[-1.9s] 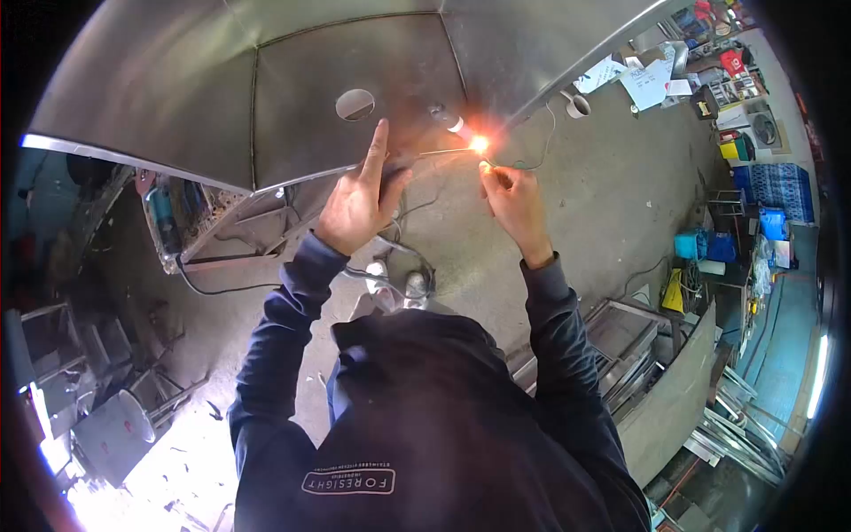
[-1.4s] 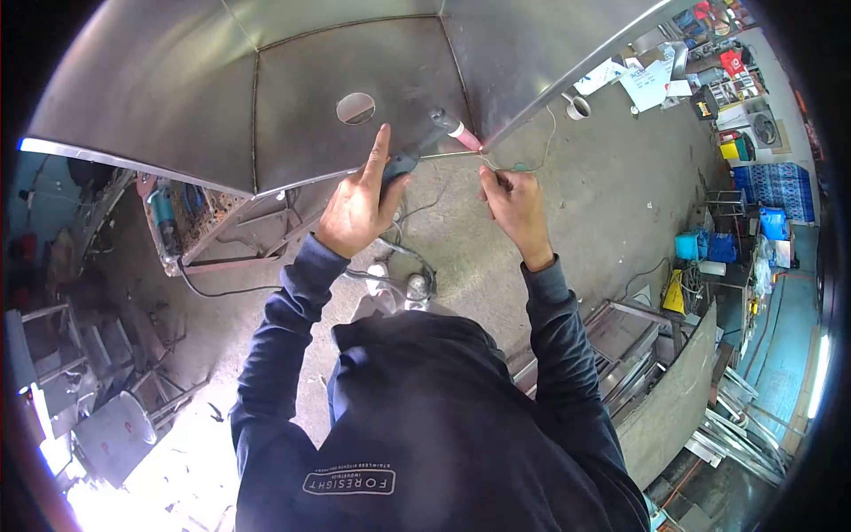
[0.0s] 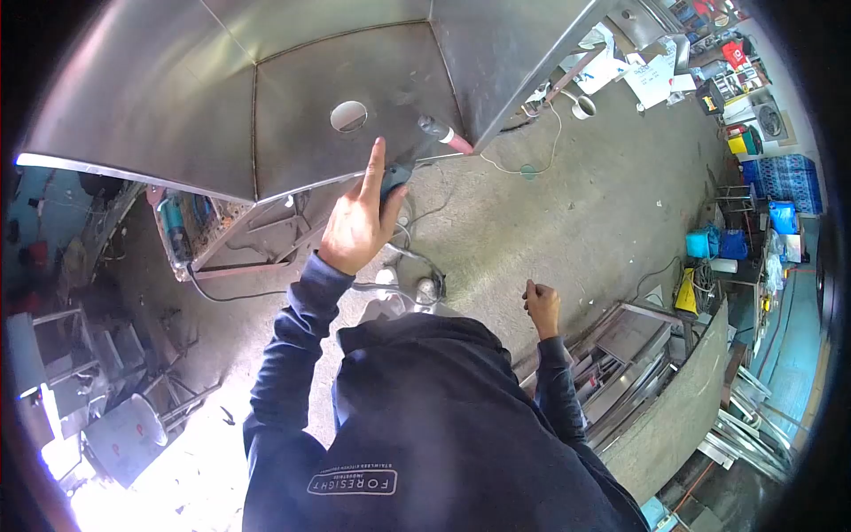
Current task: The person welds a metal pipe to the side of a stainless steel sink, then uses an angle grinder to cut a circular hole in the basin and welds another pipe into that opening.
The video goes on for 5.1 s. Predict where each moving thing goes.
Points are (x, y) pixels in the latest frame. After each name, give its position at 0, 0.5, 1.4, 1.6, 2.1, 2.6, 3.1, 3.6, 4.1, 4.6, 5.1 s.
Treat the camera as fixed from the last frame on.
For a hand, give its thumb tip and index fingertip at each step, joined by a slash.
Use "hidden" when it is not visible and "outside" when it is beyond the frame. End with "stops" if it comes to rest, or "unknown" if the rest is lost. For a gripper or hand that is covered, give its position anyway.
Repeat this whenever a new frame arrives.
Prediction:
TIG welding torch with blue handle: (406, 160) (405, 156) (344, 219) (232, 312) (142, 304) (167, 168) (207, 151) (167, 190) stops
stainless steel sink basin: (348, 82) (348, 82) (348, 82) (348, 82) (348, 82) (348, 82) (348, 82) (334, 30) (324, 43) (335, 19) (379, 49)
left hand: (399, 189)/(374, 134) (395, 180)/(364, 122) (343, 241)/(286, 205) (239, 322)/(196, 312) (140, 302)/(126, 293) (155, 158)/(163, 153) (205, 127)/(210, 134) (125, 160)/(129, 142) (128, 95)/(134, 94) outside/(161, 6) outside
right hand: (528, 276)/(525, 293) (532, 300)/(529, 315) (529, 301)/(525, 312) (517, 326)/(523, 332) (495, 303)/(495, 300) (460, 382)/(461, 378) (477, 369)/(482, 369) (614, 133)/(620, 109) outside unknown

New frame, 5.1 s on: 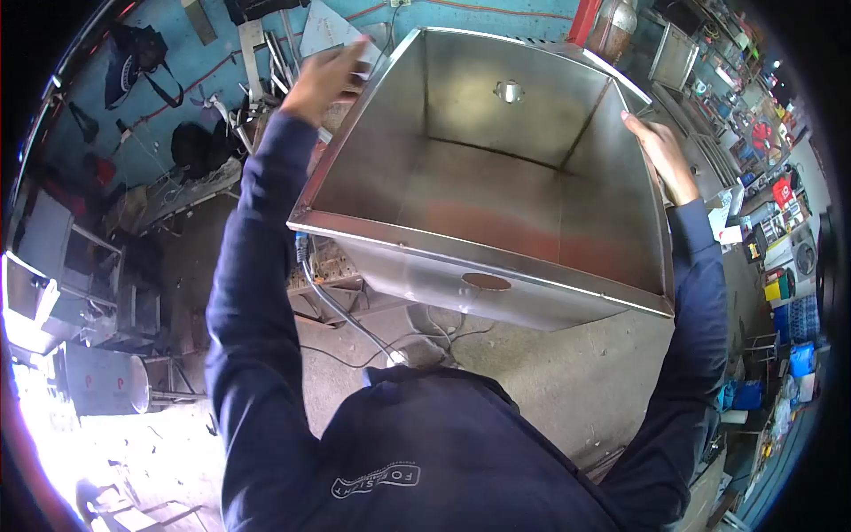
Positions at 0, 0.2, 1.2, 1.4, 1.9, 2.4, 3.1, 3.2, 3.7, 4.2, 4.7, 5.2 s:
stainless steel sink basin: (492, 180) (493, 175) (501, 173) (501, 176) (512, 172) (493, 191) stops
teal angle grinder: (259, 251) (259, 251) (259, 251) (259, 251) (259, 251) (263, 235) (257, 290) (262, 314) (421, 409) (463, 404) (464, 388) (457, 379)
left hand: (367, 39)/(368, 54) (210, 167)/(223, 152) (489, 292)/(503, 284) (490, 284)/(504, 284) (371, 308)/(393, 309) (277, 245)/(254, 225) (233, 275)/(267, 277) (232, 306)/(276, 302) (370, 426)/(444, 406) (416, 405)/(488, 390) (420, 385)/(488, 375) (412, 374)/(484, 362)
right hand: (623, 111)/(628, 128) (626, 103)/(639, 108) (591, 114)/(590, 120) (594, 119)/(592, 122) (605, 113)/(602, 118) (497, 326)/(511, 209) (492, 288)/(501, 202) (487, 297)/(495, 199) (486, 356)/(500, 235) (496, 370)/(486, 245) (503, 367)/(482, 243) (509, 358)/(487, 240)

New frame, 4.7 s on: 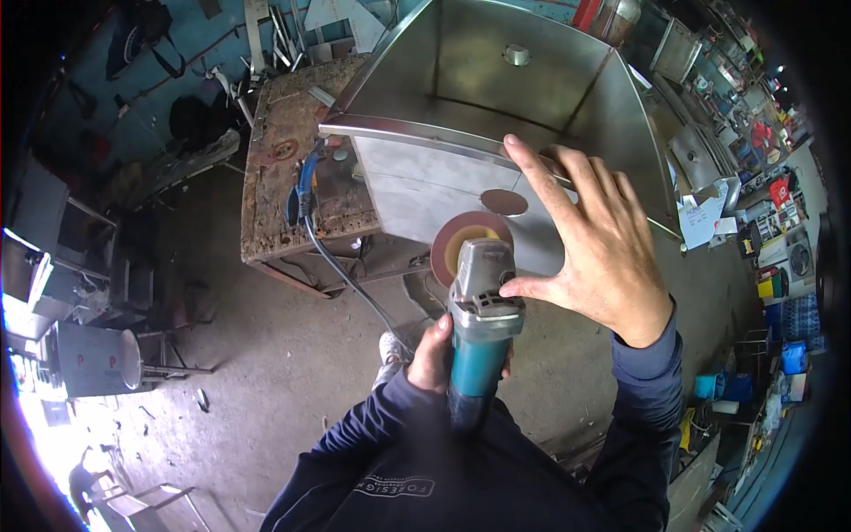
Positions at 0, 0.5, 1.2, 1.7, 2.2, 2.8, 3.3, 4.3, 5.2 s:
teal angle grinder: (481, 319) (475, 305) (495, 297) (519, 293) (508, 290) (400, 308) (280, 252) (252, 238) (288, 270)
left hand: (438, 312)/(503, 311) (431, 298)/(500, 296) (497, 328)/(482, 295) (522, 319)/(501, 286) (512, 321)/(487, 288) (384, 343)/(400, 321) (242, 244)/(296, 243) (224, 222)/(269, 229) (258, 266)/(307, 262)
right hand: (525, 289)/(513, 142) (530, 280)/(516, 141) (532, 292)/(525, 145) (545, 277)/(522, 142) (547, 273)/(529, 133) (532, 266)/(549, 234) (486, 208)/(494, 196) (494, 211)/(504, 197) (414, 242)/(466, 198)

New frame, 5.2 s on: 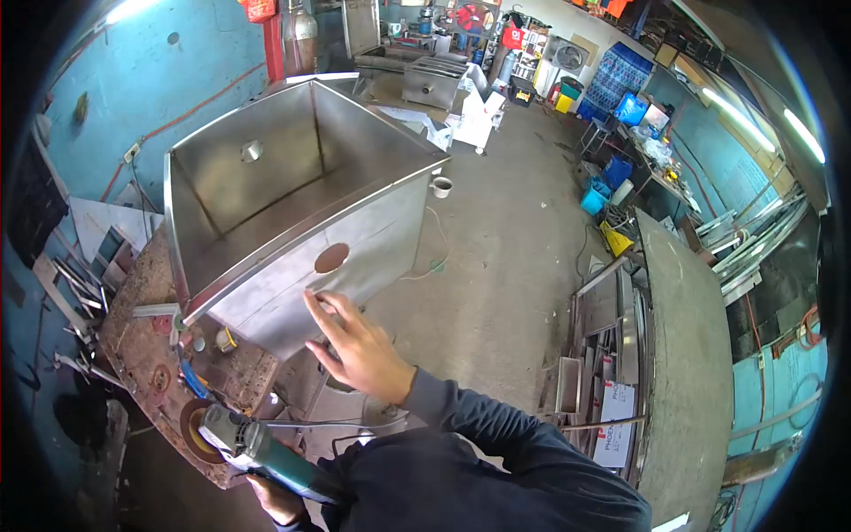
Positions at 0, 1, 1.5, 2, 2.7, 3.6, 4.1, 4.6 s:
stainless steel sink basin: (299, 219) (301, 210) (299, 210) (296, 211) (283, 218) (283, 218) (292, 219) (335, 193)
teal angle grinder: (259, 452) (368, 356) (360, 342) (356, 341) (333, 448) (230, 451) (310, 428) (328, 355)
left hand: (240, 472)/(264, 435) (361, 382)/(359, 355) (351, 364)/(364, 348) (346, 362)/(354, 346) (321, 496)/(341, 431) (212, 480)/(237, 441) (333, 455)/(306, 415) (361, 381)/(322, 342)
right hand: (309, 343)/(310, 283) (402, 304)/(345, 198) (393, 304)/(344, 201) (381, 301)/(340, 201) (332, 291)/(321, 262) (334, 266)/(338, 252) (369, 218)/(355, 177) (379, 219)/(369, 185)

